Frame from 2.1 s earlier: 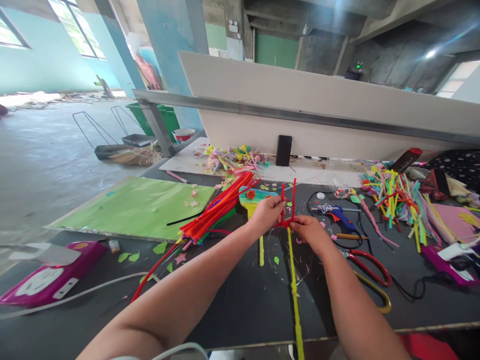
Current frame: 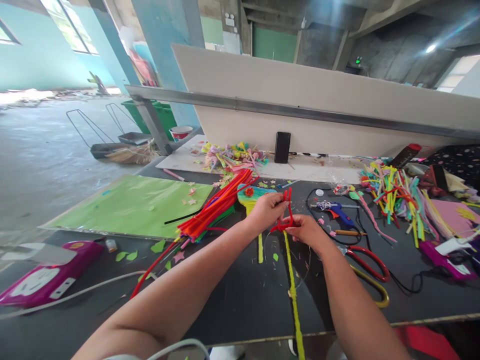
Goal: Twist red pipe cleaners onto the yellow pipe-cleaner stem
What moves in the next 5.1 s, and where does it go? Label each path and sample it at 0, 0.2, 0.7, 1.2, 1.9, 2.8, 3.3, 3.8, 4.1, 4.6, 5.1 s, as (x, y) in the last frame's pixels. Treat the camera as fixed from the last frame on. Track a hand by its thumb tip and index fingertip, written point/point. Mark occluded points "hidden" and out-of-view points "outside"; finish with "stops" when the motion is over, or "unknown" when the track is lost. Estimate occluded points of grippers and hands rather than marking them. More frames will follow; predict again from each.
yellow pipe-cleaner stem with wire hoop: (293, 284) (293, 284) (292, 284) (297, 286) (290, 287) (290, 286) (283, 286) (286, 288) (286, 286) (282, 284) (276, 281)
red pipe cleaner: (287, 222) (287, 222) (287, 223) (284, 225) (283, 226) (280, 225) (280, 222) (281, 223) (279, 221) (287, 212) (288, 221)
left hand: (289, 204)/(284, 212) (290, 205)/(283, 214) (293, 208)/(291, 215) (293, 204)/(287, 213) (287, 201)/(283, 209) (280, 196)/(274, 202) (278, 207)/(276, 212) (285, 197)/(283, 203) (283, 195)/(281, 200) (290, 214)/(291, 207) (286, 216)/(285, 218)
right hand: (285, 231)/(282, 222) (284, 224)/(280, 223) (286, 222)/(284, 230) (283, 231)/(280, 229) (285, 232)/(282, 233) (283, 231)/(283, 231) (286, 227)/(287, 232) (284, 231)/(284, 235) (279, 228)/(283, 234) (287, 221)/(286, 226) (292, 218)/(292, 229)

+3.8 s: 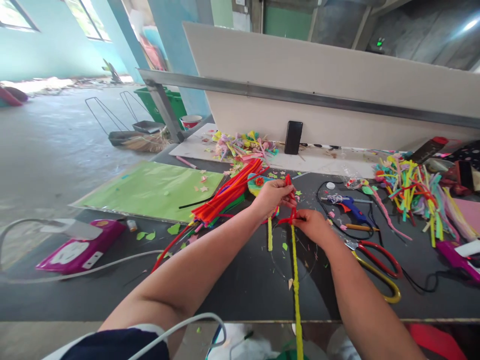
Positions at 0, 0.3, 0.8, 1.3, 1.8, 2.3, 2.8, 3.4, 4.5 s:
yellow pipe-cleaner stem with wire hoop: (295, 276) (295, 275) (291, 272) (285, 268) (276, 258) (285, 264) (290, 269) (295, 267) (292, 252)
red pipe cleaner: (291, 214) (290, 212) (298, 203) (298, 212) (301, 209) (300, 209) (301, 211) (299, 208) (311, 203)
left hand: (297, 188)/(294, 193) (295, 186)/(293, 191) (302, 205)/(302, 198) (296, 207)/(296, 209) (296, 205)/(294, 205) (301, 213)/(304, 212) (297, 214)/(299, 213) (296, 213)/(298, 212) (263, 185)/(266, 187)
right hand: (294, 221)/(294, 225) (289, 219)/(292, 224) (297, 213)/(296, 217) (302, 209)/(302, 220) (308, 207)/(309, 217) (307, 207)/(309, 218) (304, 207)/(309, 219) (302, 210)/(301, 213) (315, 202)/(313, 209)

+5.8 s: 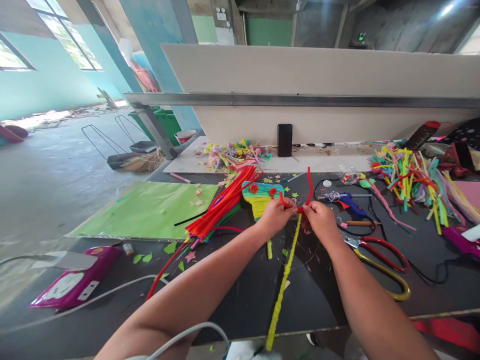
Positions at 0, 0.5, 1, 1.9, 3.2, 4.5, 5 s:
yellow pipe-cleaner stem with wire hoop: (288, 266) (291, 268) (294, 272) (296, 272) (294, 271) stops
left hand: (296, 210)/(296, 212) (295, 211)/(298, 206) (305, 209)/(305, 208) (301, 204)/(295, 207) (300, 208)/(295, 215) stops
right hand: (304, 207)/(303, 214) (303, 206)/(304, 213) (300, 209)/(308, 208) (297, 213)/(295, 213) (301, 208)/(303, 208) (301, 211)/(301, 207) (301, 210)/(301, 204)

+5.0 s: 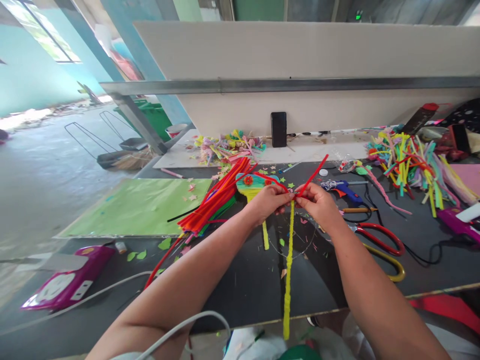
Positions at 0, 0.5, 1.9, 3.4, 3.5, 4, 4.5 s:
yellow pipe-cleaner stem with wire hoop: (289, 258) (288, 257) (280, 265) (286, 261) (286, 261) (287, 259) (281, 254)
left hand: (296, 194)/(290, 203) (295, 193)/(288, 203) (296, 202)/(291, 209) (295, 199)/(289, 206) (296, 197)/(290, 205) (293, 189)/(289, 193) (291, 192)/(287, 196)
right hand: (296, 199)/(296, 194) (299, 199)/(301, 198) (296, 203)/(298, 200) (296, 198)/(297, 201) (297, 195)/(297, 198) (295, 196)/(299, 198) (301, 191)/(305, 195)

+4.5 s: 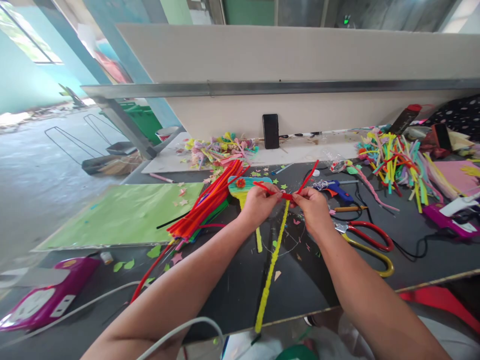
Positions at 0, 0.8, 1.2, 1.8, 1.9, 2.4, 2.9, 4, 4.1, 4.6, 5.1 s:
yellow pipe-cleaner stem with wire hoop: (274, 256) (280, 251) (281, 256) (286, 261) (286, 261) (282, 261) (280, 262) (287, 261) stops
red pipe cleaner: (289, 197) (294, 194) (289, 196) (291, 198) (291, 198) (291, 197) (289, 198) (283, 208) stops
blue and yellow pipe-cleaner fan: (247, 190) (247, 190) (247, 190) (247, 190) (247, 190) (247, 190) (247, 190) (247, 190) (233, 184) (249, 175) (261, 181)
left hand: (282, 194)/(278, 197) (254, 173)/(250, 160) (282, 197)/(287, 195) (286, 199)/(282, 208) stops

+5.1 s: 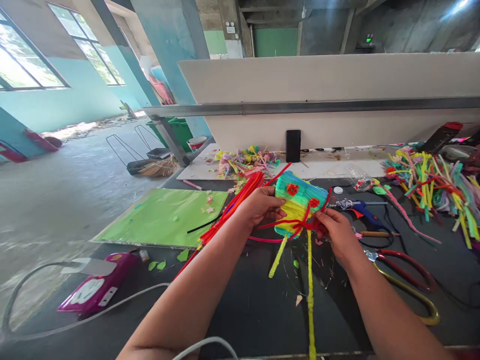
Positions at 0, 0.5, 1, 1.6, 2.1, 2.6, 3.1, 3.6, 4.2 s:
yellow pipe-cleaner stem with wire hoop: (311, 287) (309, 287) (311, 287) (312, 292) (313, 282) (311, 282) (310, 282) (304, 284) (297, 284)
red pipe cleaner: (310, 226) (309, 227) (313, 224) (318, 223) (312, 215) stops
blue and yellow pipe-cleaner fan: (298, 204) (297, 205) (290, 200) (283, 195) stops

